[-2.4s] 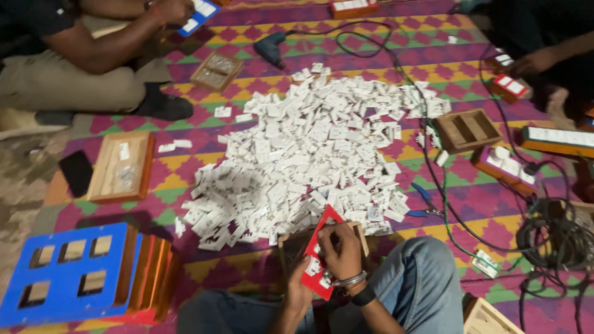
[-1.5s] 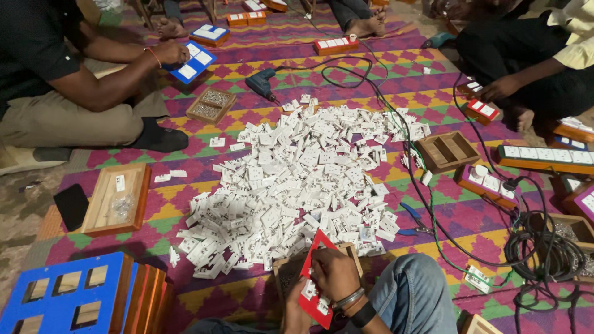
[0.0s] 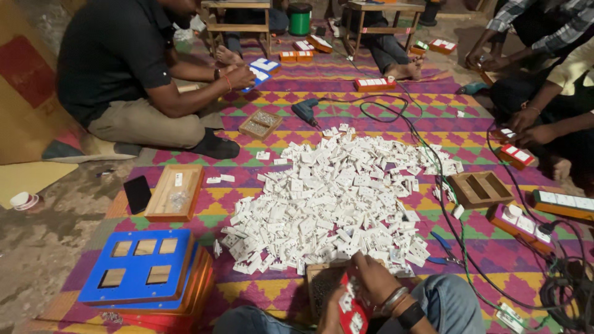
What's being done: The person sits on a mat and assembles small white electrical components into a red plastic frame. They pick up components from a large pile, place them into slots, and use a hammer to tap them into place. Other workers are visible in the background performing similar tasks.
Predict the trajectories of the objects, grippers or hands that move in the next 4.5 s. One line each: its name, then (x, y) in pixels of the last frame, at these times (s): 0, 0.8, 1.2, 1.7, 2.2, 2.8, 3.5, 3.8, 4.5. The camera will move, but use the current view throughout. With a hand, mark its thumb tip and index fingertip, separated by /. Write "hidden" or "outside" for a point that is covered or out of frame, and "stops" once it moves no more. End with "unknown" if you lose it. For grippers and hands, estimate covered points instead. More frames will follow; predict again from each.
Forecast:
red plastic switch plate with white components: (351, 304) (344, 293) stops
right hand: (357, 275)/(356, 261) (358, 281)/(355, 280) (356, 272)/(355, 269) stops

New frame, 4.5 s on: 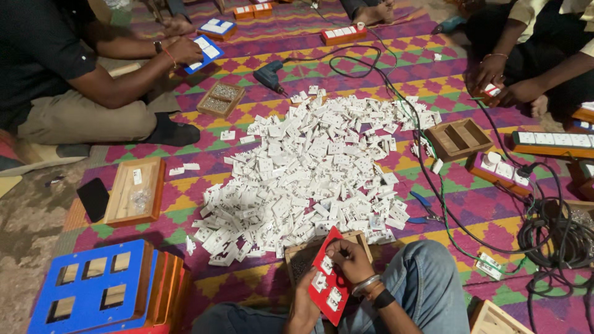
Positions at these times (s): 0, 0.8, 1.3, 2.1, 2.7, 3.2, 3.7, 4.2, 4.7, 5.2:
left hand: (311, 271)/(325, 264) (312, 272)/(324, 265) (312, 271)/(322, 261) (312, 273)/(324, 265) (311, 272)/(322, 265) (313, 272)/(324, 264) (319, 269)/(329, 260) (320, 268)/(322, 250) stops

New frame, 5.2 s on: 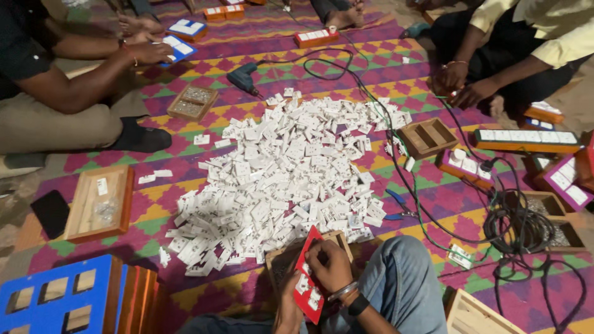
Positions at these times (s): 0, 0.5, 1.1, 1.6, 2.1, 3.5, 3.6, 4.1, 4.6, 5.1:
red plastic switch plate with white components: (307, 275) (310, 275) (308, 276) (306, 278) (306, 275) (281, 249) (280, 250) (288, 255) (293, 257) (289, 246)
left hand: (297, 274)/(302, 257) (298, 273)/(304, 256) (300, 273)/(305, 258) (299, 274)/(305, 255) (299, 275)/(304, 254) (257, 263)/(261, 254) (257, 262)/(261, 255) (268, 264)/(268, 255) (278, 262)/(280, 252) (266, 265)/(268, 252)
right hand: (310, 256)/(314, 255) (310, 257)/(315, 254) (309, 255)/(313, 254) (309, 255)/(311, 253) (315, 250)/(315, 251) (326, 263)/(323, 254) (323, 268)/(323, 260) (319, 258)/(322, 252) (295, 248)/(303, 246) (334, 254)/(334, 249)

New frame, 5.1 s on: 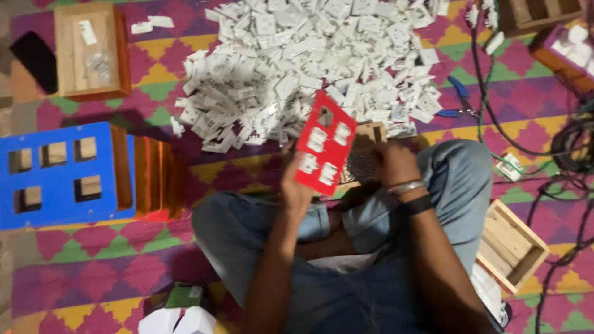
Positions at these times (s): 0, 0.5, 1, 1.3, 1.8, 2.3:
red plastic switch plate with white components: (325, 143) (323, 153) (335, 159) (333, 160) (338, 168) (337, 168)
left hand: (297, 159)/(300, 145) (298, 158)/(304, 144) (316, 163)/(318, 150) (320, 161)/(323, 151) (324, 166)/(327, 155) (321, 167)/(323, 158)
right hand: (374, 158)/(375, 153) (359, 163)/(360, 164) (353, 156)/(353, 154) (339, 156)/(338, 150) (340, 158)/(339, 154) (341, 168)/(343, 161)

